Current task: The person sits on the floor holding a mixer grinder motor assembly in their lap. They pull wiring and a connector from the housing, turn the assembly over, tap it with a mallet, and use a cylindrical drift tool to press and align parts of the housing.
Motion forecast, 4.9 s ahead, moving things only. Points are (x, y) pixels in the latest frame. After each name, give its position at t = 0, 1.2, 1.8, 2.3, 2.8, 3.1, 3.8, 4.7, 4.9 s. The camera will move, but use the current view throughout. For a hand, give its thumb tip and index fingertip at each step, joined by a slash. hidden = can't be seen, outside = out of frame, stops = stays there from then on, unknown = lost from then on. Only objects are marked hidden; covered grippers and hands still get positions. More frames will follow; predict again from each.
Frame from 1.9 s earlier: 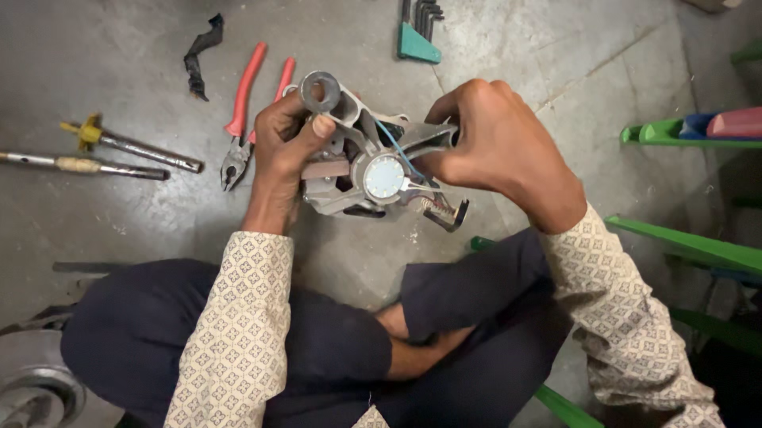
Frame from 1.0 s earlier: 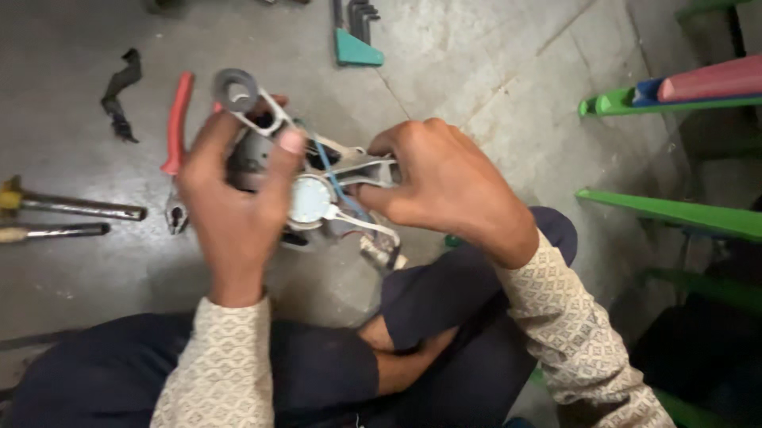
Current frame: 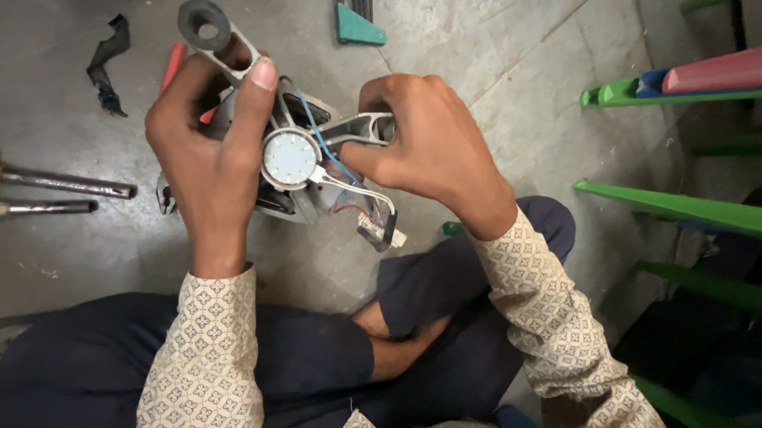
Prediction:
grey metal motor assembly with wires: (289, 149) (228, 156) (201, 156) (191, 158) (204, 162) (205, 159) (221, 160) (213, 156) (213, 154)
left hand: (269, 66)/(256, 63) (156, 83)/(169, 92) (68, 118)/(126, 101) (47, 107)/(113, 98) (74, 99)/(138, 96) (43, 115)/(169, 97) (34, 123)/(172, 102) (3, 122)/(152, 101) (11, 127)/(154, 97)
right hand: (351, 146)/(372, 113) (356, 179)/(349, 179) (298, 205)/(289, 203) (293, 205)/(280, 204) (299, 202)/(285, 210) (298, 211)/(281, 232) (307, 203)/(276, 238) (306, 202)/(272, 227) (307, 200)/(273, 228)

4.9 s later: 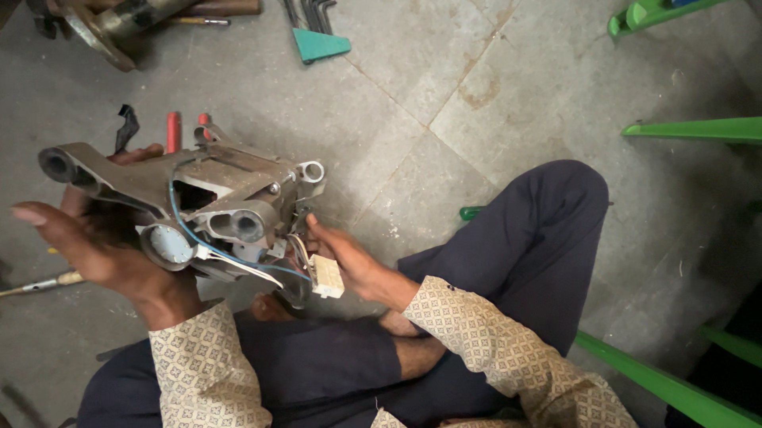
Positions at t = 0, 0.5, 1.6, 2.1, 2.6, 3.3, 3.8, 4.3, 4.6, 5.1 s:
grey metal motor assembly with wires: (210, 202) (211, 203) (223, 211) (224, 212) (220, 211) (200, 207) (176, 204) (173, 202) (170, 199) (164, 199)
left hand: (31, 233)/(142, 173) (35, 228)/(148, 178) (54, 238)/(163, 179) (79, 214)/(161, 181) (127, 198)/(147, 170) (57, 187)/(128, 162) (19, 191)/(94, 164) (19, 201)/(75, 175) (18, 203)/(78, 170) (11, 210)/(73, 175)
right hand: (314, 217)/(292, 249) (323, 205)/(285, 252) (322, 213)/(280, 255) (323, 212)/(286, 254) (320, 211)/(287, 254) (312, 214)/(283, 238) (306, 216)/(288, 241) (305, 217)/(288, 243) (302, 224)/(284, 243) (297, 234)/(283, 246)

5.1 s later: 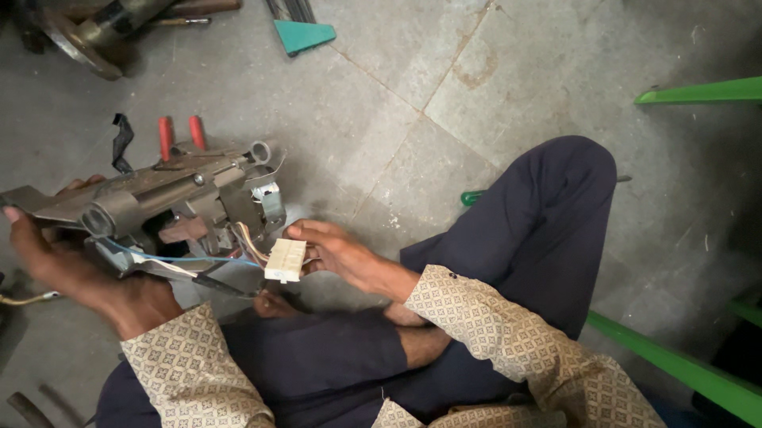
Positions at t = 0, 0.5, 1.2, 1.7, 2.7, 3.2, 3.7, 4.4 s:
grey metal motor assembly with wires: (161, 204) (163, 207) (173, 212) (185, 213) (190, 216) (188, 217) stops
left hand: (13, 226)/(71, 187) (18, 228)/(76, 188) (28, 216)/(75, 177) (36, 209)/(96, 181) (54, 211)/(100, 186) (45, 217)/(90, 196) (43, 219)/(90, 200) (40, 222)/(85, 203)
right hand: (296, 230)/(284, 243) (295, 228)/(285, 243) (305, 210)/(287, 241) (306, 212)/(276, 256) (298, 215)/(270, 256) stops

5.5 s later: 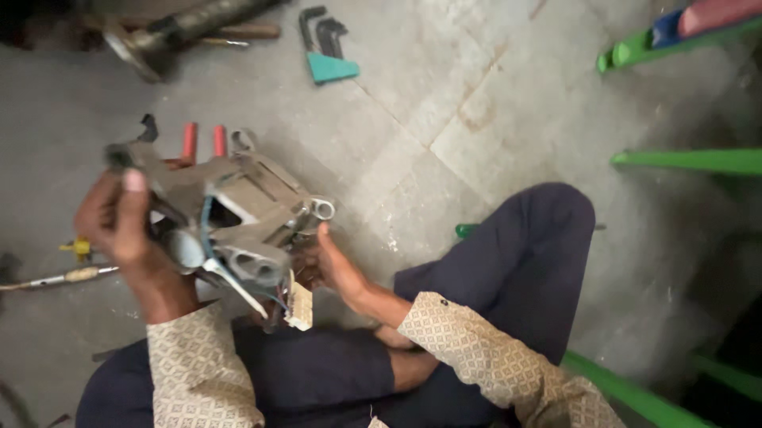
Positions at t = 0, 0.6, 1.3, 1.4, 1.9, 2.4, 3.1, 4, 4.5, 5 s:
grey metal motor assembly with wires: (220, 214) (303, 203) (277, 197) (268, 194) (269, 191) (266, 196) (274, 193) (268, 190) stops
green-handled screwdriver: (466, 231) (466, 231) (466, 231) (466, 231) (462, 226) (459, 221) (456, 184) (460, 182) (473, 200) (473, 200)
left hand: (133, 172)/(156, 177) (242, 142)/(238, 149) (248, 110)/(239, 118) (235, 112)/(227, 115) (221, 110)/(224, 115) (117, 132)/(227, 113) (226, 109)/(239, 121) (143, 110)/(205, 98) (51, 142)/(148, 107) (48, 145)/(139, 106)
right hand: (326, 228)/(287, 262) (365, 199)/(319, 222) (385, 233)/(360, 245) (395, 231)/(374, 238) (445, 221)/(457, 193) (452, 236)/(460, 214) (434, 189)/(446, 184) (436, 181)/(445, 172) outside outside

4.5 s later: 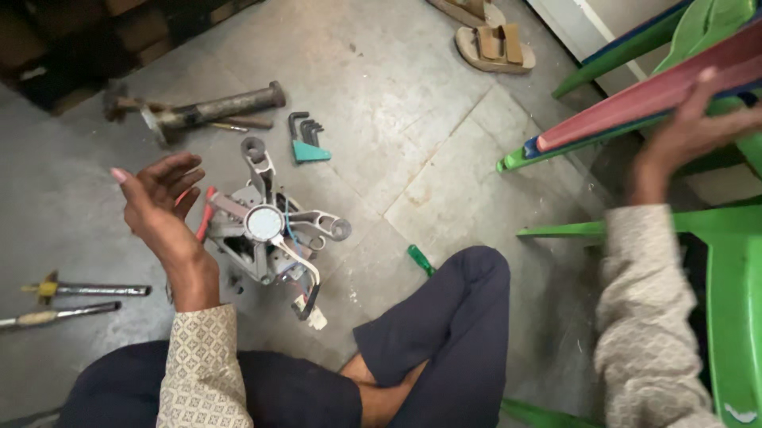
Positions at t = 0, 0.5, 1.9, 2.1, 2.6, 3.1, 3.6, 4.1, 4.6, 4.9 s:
grey metal motor assembly with wires: (264, 228) (264, 228) (270, 229) (270, 230) (274, 230) (273, 227) (271, 227) (274, 230) (311, 263) (332, 266)
left hand: (109, 172)/(179, 161) (100, 176)/(174, 159) (242, 167)/(240, 166) (248, 168)/(244, 167) (246, 166)/(242, 166) (243, 168)/(240, 169) (242, 167)/(240, 166) (243, 168)/(241, 167) (281, 194)/(275, 189) (235, 172)/(241, 176)
right hand: (701, 75)/outside (612, 97)/(615, 84) (344, 326)/(328, 295) (349, 324)/(330, 296) (337, 313)/(331, 307) (310, 328)/(305, 294) (314, 302)/(304, 278) (336, 305)/(324, 293) (359, 331)/(348, 317) (408, 290)/(393, 278)

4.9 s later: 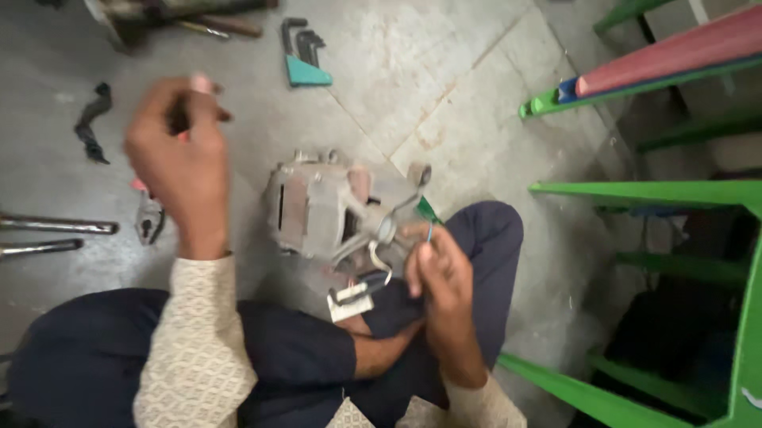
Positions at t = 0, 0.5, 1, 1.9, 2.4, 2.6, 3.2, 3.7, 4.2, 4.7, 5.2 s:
grey metal motor assembly with wires: (333, 214) (387, 193) (386, 192) (344, 133) (382, 120) (364, 139) (379, 123) (373, 121) (367, 119) (360, 117) (342, 123)
flanged metal cylindrical drift tool: (185, 6) (185, 6) (185, 6) (185, 6) (185, 6) (190, 4) (402, 28) (409, 98) (414, 153) (418, 195) (413, 198)
left hand: (212, 86)/(221, 93) (352, 190)/(318, 153) (370, 225)/(331, 162) (341, 169)/(273, 147) (406, 239)/(341, 166) (402, 229)/(346, 156) (381, 206)/(337, 158) unknown
right hand: (421, 248)/(403, 233) (434, 231)/(433, 211) (416, 230)/(433, 210) (398, 152)/(399, 124) (361, 39)/outside (238, 28)/outside (425, 85)/(437, 68) unknown

